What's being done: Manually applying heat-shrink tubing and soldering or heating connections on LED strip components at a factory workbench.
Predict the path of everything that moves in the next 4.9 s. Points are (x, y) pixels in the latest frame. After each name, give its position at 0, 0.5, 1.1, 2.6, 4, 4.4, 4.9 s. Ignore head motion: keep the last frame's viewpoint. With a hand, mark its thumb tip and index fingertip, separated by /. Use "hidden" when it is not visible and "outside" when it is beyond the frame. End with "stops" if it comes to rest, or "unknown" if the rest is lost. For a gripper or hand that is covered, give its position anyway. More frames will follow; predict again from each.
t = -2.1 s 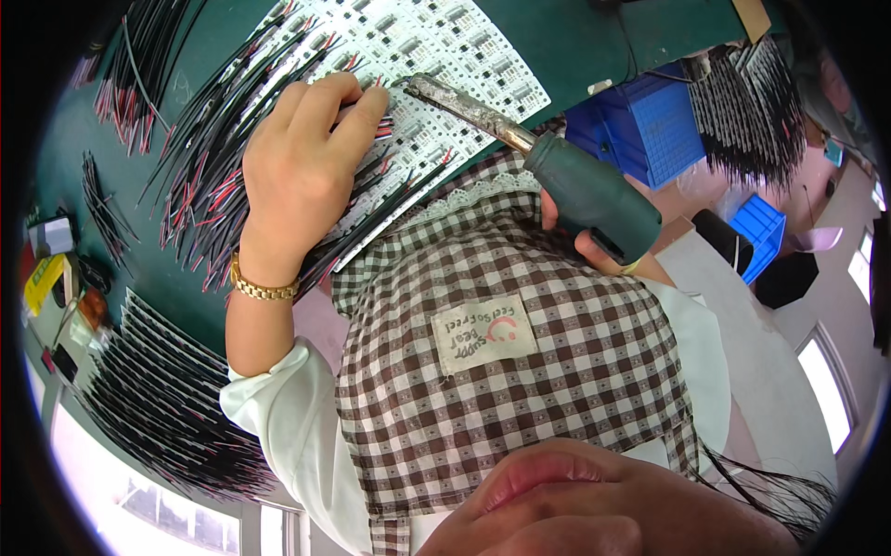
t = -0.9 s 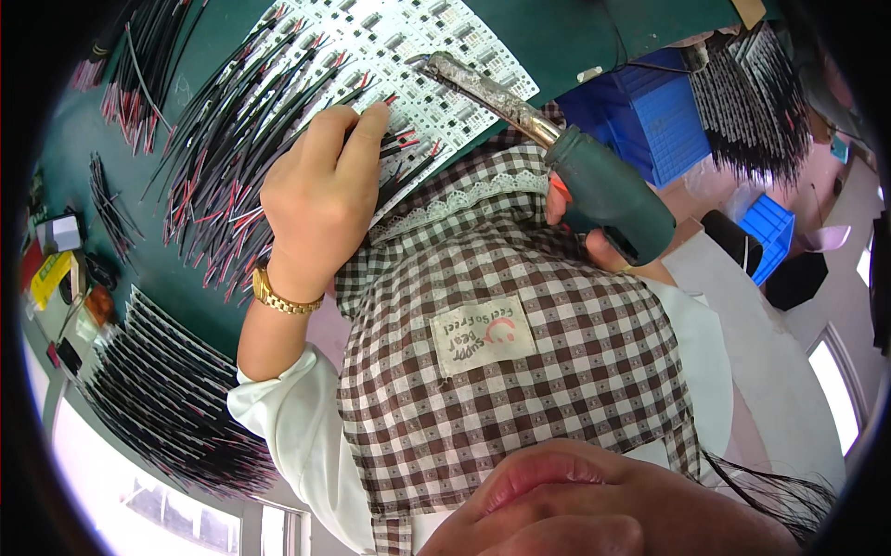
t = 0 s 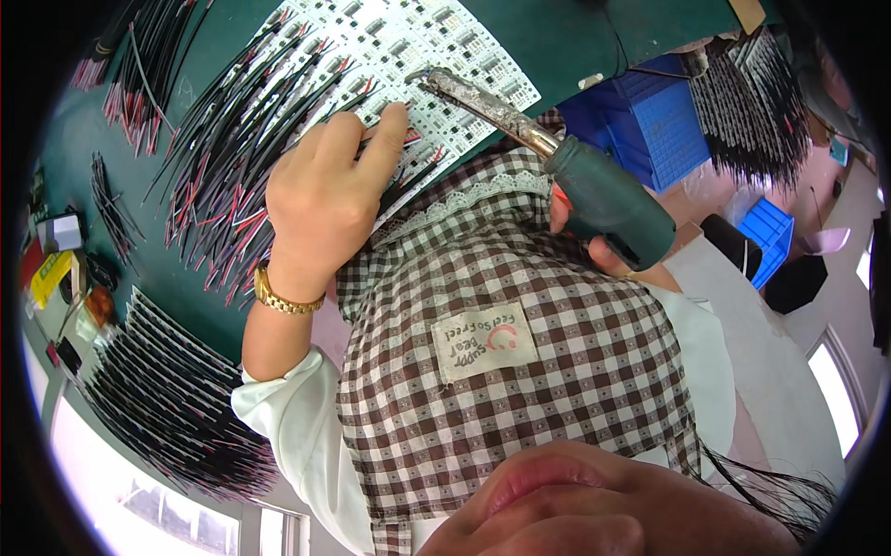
green soldering gun: (582, 171) (574, 171) (558, 167) (595, 161) (578, 177) (594, 188) (615, 176)
short black cable with red and white tips: (411, 138) (406, 140) (400, 144) (400, 139) (417, 153) (403, 154) (343, 318)
left hand: (374, 146)/(390, 116) (363, 145)/(380, 115) (362, 133)/(374, 105) (375, 141)/(394, 108) (389, 152)/(412, 116) (372, 153)/(397, 116) (353, 246)/(349, 194)
right hand: (589, 255)/(557, 192) (579, 249)/(552, 198) (568, 243)/(541, 187) (608, 239)/(571, 185) (591, 254)/(563, 201) (584, 261)/(567, 224) (604, 253)/(579, 217)

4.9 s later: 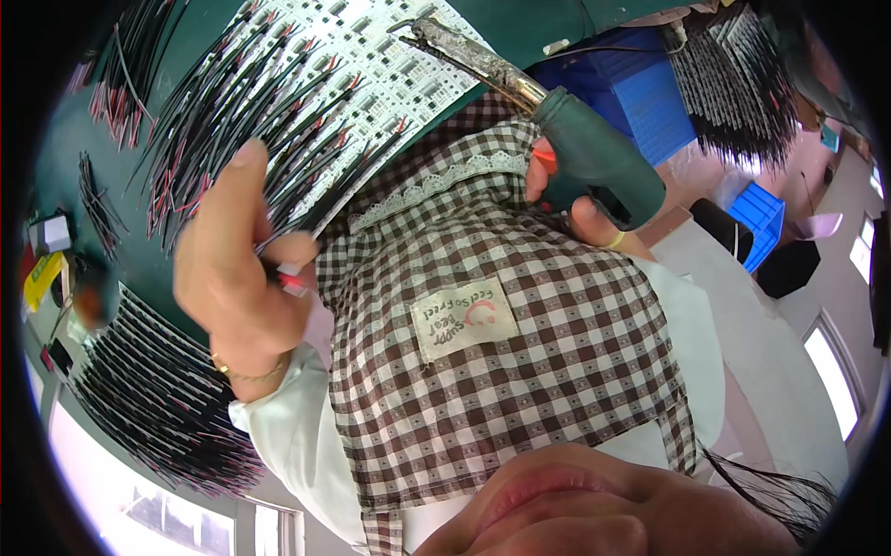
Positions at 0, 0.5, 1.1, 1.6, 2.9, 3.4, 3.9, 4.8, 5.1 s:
green soldering gun: (571, 128) (554, 128) (559, 136) (558, 139) (555, 153) (545, 153) (559, 162) (598, 135) hidden
short black cable with red and white tips: (283, 278) (370, 132) (352, 141) (358, 129) (339, 127) (344, 126) (346, 118) (345, 124) (128, 345)
left hand: (295, 209)/(282, 152) (344, 136)/(363, 106) (324, 151)/(350, 107) (370, 98)/(344, 108) (357, 121)/(343, 107) (365, 114)/(346, 107) (367, 114)/(354, 104) (357, 120)/(345, 107) (208, 205)/(193, 185)
right hand: (565, 208)/(536, 173) (559, 212)/(516, 141) (550, 209)/(537, 176) (560, 216)/(533, 169) (559, 220)/(544, 187) (566, 228)/(535, 195) (573, 212)/(550, 189) (607, 221)/(574, 141) unknown

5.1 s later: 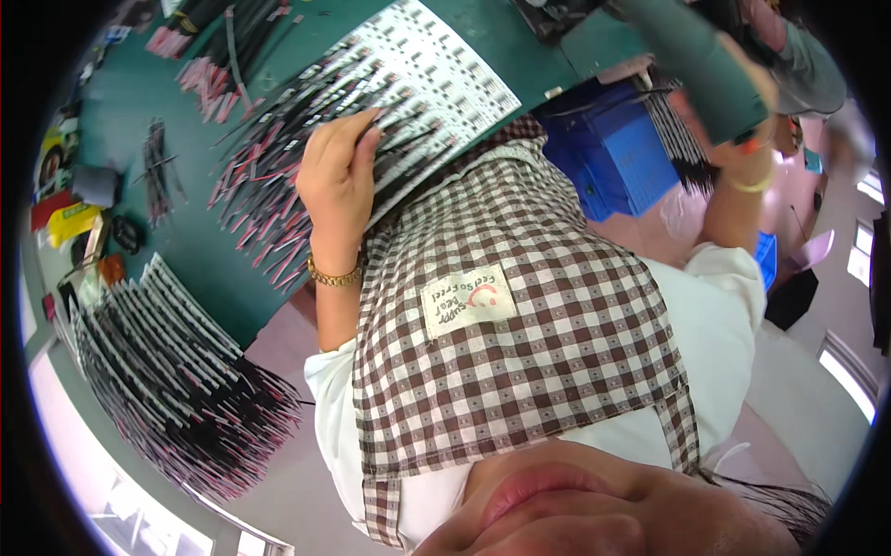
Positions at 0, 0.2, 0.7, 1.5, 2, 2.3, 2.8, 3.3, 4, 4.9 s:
green soldering gun: (689, 58) (608, 32) (397, 29) (333, 10) outside outside (408, 4) (408, 14) (395, 12) (410, 6)
short black cable with red and white tips: (267, 203) (142, 302) (178, 187) hidden hidden hidden hidden hidden hidden hidden
small bunch of short black cables: (159, 172) (159, 172) (159, 172) (159, 172) (159, 172) (149, 177) (149, 192) (144, 188) (120, 195) (120, 195)
left hand: (381, 130)/(378, 116) (155, 289)/(167, 272) (181, 187)/(201, 161) (135, 121)/(122, 107) (150, 168)/(100, 170) (137, 204)/(125, 213) (118, 209)/(119, 214) (126, 219)/(125, 218) (92, 205)/(89, 196) (107, 142)/(108, 136)
right hand: (675, 89)/(686, 39) (662, 29)/outside (417, 54)/(361, 63) (363, 25)/(303, 41) outside/(373, 1) (432, 6)/(356, 21) (436, 25)/(367, 39) (437, 38)/(369, 48) (418, 31)/(362, 47) (424, 29)/(375, 34)

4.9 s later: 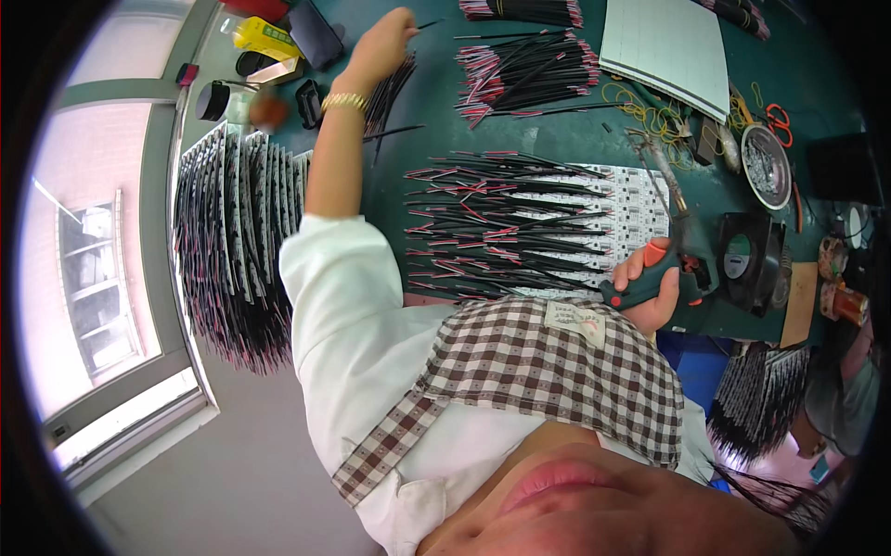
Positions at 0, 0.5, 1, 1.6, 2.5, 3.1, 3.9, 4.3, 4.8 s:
green soldering gun: (685, 247) (670, 241) (671, 248) (666, 269) (732, 246) (697, 237) (682, 231) (679, 234) (708, 238)
small bunch of short black cables: (390, 89) (396, 80) (397, 80) (336, 105) (416, 91) (629, 135) stops
left hand: (409, 32)/(413, 27) (406, 110)/(394, 106) (407, 107)/(393, 104) (353, 114)/(338, 111) (444, 86)/(442, 90) (641, 153)/(625, 149) (635, 152)/(620, 146) stops
right hand: (678, 270)/(657, 237) (666, 269)/(641, 237) (668, 276)/(645, 245) (659, 298)/(636, 265) (723, 273)/(702, 240) (682, 261)/(682, 241) (661, 259)/(669, 251) (655, 263)/(668, 244) (689, 262)/(685, 241)

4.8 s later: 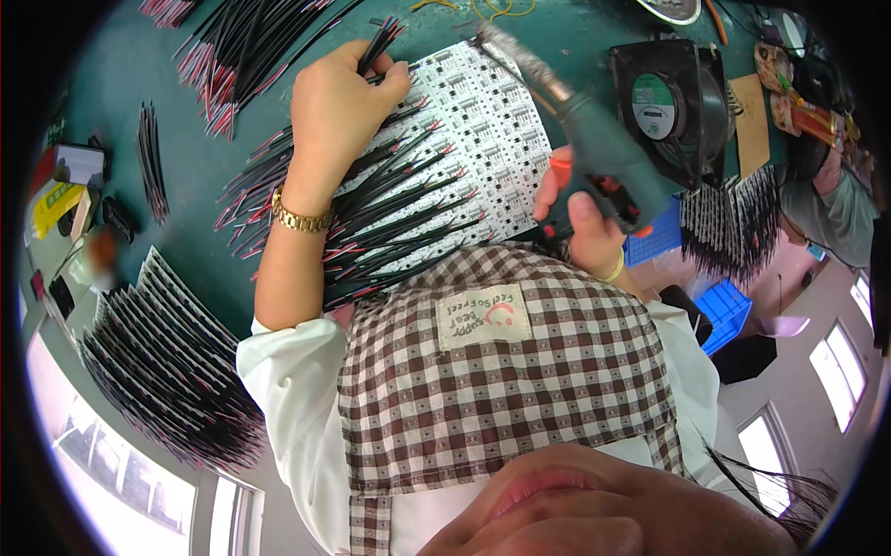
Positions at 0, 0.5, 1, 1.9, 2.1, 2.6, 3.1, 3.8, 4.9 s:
green soldering gun: (592, 136) (560, 140) (553, 139) (601, 178) (595, 177) (595, 168) (571, 175) (560, 170) (567, 180)
small bunch of short black cables: (376, 47) (377, 42) (386, 50) (375, 34) (413, 101) (389, 94) (407, 96) (409, 93) (411, 85)
left hand: (401, 69)/(379, 74) (410, 70)/(384, 82) (414, 73)/(385, 77) (366, 63)/(357, 30) (422, 109)/(408, 96) (422, 90)/(407, 83) (433, 99)/(418, 92) (432, 97)/(419, 92) (435, 104)/(417, 101)
right hand: (569, 198)/(552, 154) (575, 210)/(535, 161) (545, 202)/(535, 181) (594, 243)/(564, 186) (588, 240)/(558, 185) (585, 238)/(560, 184) (552, 234)/(546, 214) (558, 236)/(541, 219) (567, 240)/(545, 223)

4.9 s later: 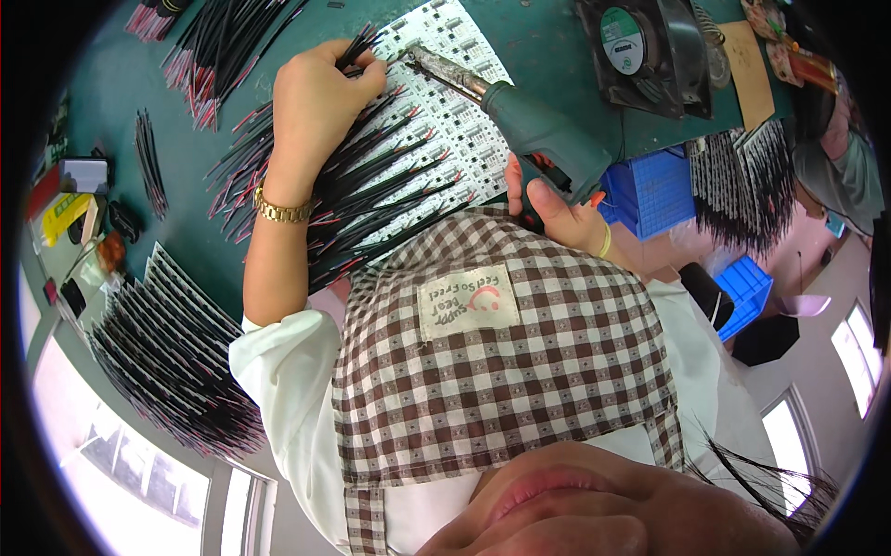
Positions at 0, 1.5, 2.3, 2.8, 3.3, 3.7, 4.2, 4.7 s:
green soldering gun: (525, 122) (531, 136) (540, 139) (546, 139) (530, 140) (518, 139) (542, 148) (516, 142)
small bunch of short black cables: (354, 50) (355, 84) (351, 73) (357, 80) (370, 79) (372, 80) (362, 81) (359, 75)
left hand: (378, 64)/(364, 65) (372, 81)/(358, 66) (363, 72)/(348, 76) (375, 77)/(369, 77) (389, 84)/(374, 76) (389, 85)/(377, 76) (384, 85)/(370, 76) (381, 78)/(369, 72)
right hand: (528, 185)/(508, 172) (529, 201)/(506, 149) (527, 201)/(514, 148) (523, 195)/(521, 171) (526, 205)/(513, 157) (515, 202)/(503, 177) (540, 211)/(513, 166) (516, 208)/(502, 174)

